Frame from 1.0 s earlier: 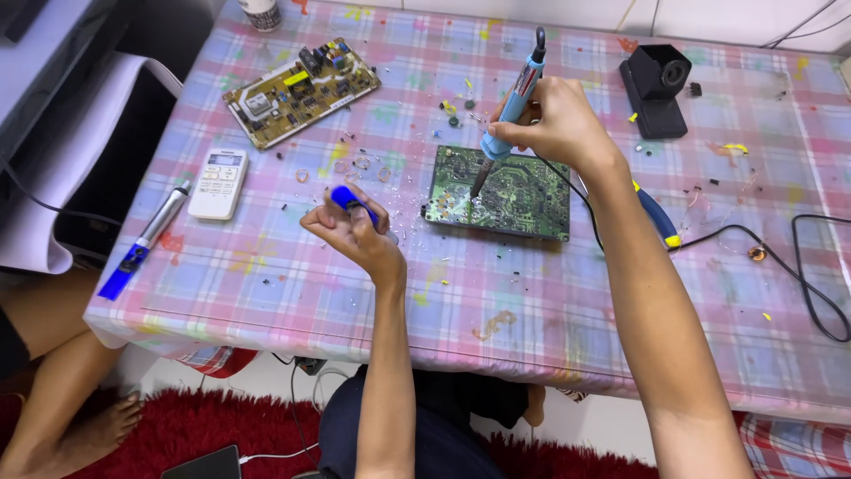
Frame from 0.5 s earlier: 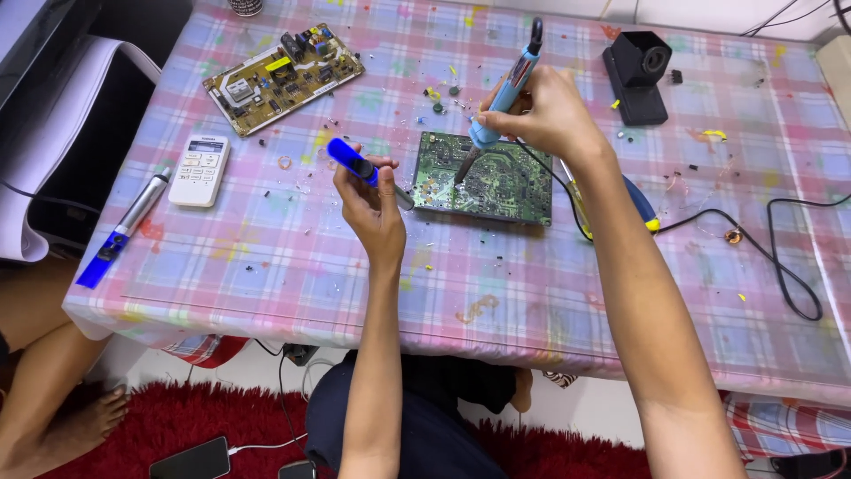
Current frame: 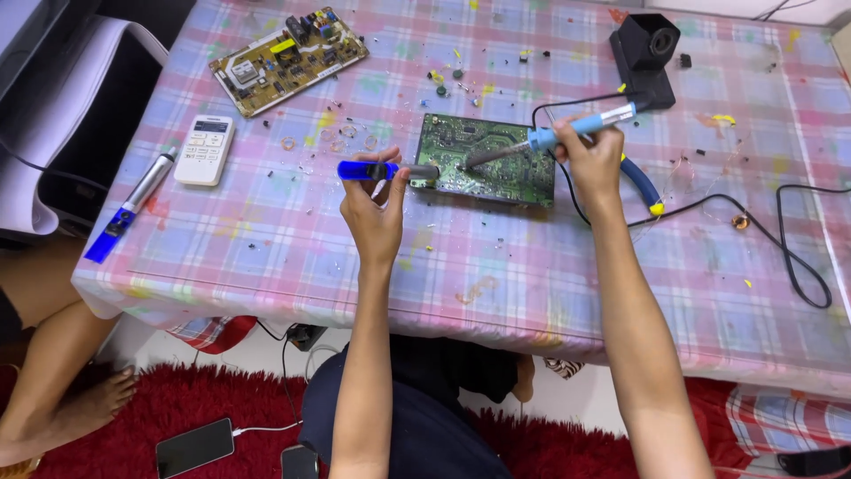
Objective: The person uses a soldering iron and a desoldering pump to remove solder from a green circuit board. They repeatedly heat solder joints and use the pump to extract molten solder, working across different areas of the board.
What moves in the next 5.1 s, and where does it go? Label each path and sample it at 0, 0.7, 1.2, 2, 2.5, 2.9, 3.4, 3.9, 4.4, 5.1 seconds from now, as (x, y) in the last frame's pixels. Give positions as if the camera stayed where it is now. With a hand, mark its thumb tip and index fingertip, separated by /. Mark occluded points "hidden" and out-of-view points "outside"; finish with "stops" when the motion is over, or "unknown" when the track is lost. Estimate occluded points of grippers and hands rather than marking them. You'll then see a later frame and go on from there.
light blue soldering iron: (555, 134) (558, 145) (537, 106) (460, 87) (481, 75) (554, 138) (557, 136) (556, 138) (512, 84) (483, 92)
right hand: (553, 120)/(554, 127) (562, 128)/(562, 135) (528, 97)/(532, 97) (448, 93)/(462, 95) (466, 73)/(481, 76) (559, 119)/(560, 130) (559, 120)/(561, 126) (557, 121)/(558, 127) (498, 85)/(505, 91) (471, 94)/(478, 102)

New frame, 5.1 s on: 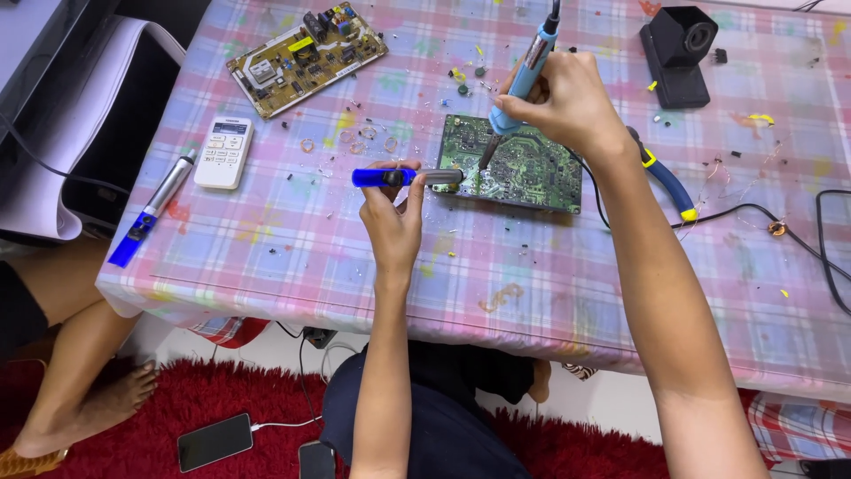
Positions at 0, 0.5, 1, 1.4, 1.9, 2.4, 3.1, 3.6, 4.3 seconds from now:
light blue soldering iron: (513, 98) (510, 95) (504, 89) (485, 90) (494, 87) (541, 93) (582, 146) (603, 138) (596, 145)
blue and silver desoldering pump: (408, 177) (409, 178) (409, 178) (408, 175) (407, 174) (412, 174) (432, 176) (454, 164) (370, 183)
left hand: (423, 178)/(398, 167) (422, 179)/(400, 170) (422, 178)/(400, 169) (420, 175)/(397, 166) (418, 173)/(396, 164) (427, 177)/(403, 167) (442, 177)/(418, 169) (474, 168)/(456, 156) (382, 180)/(360, 174)
right hand: (501, 100)/(508, 108) (494, 104)/(500, 99) (487, 99)/(497, 100) (470, 100)/(485, 97) (478, 94)/(485, 89) (527, 96)/(528, 99) (583, 134)/(584, 132) (609, 126)/(609, 128) (601, 128)/(602, 133)

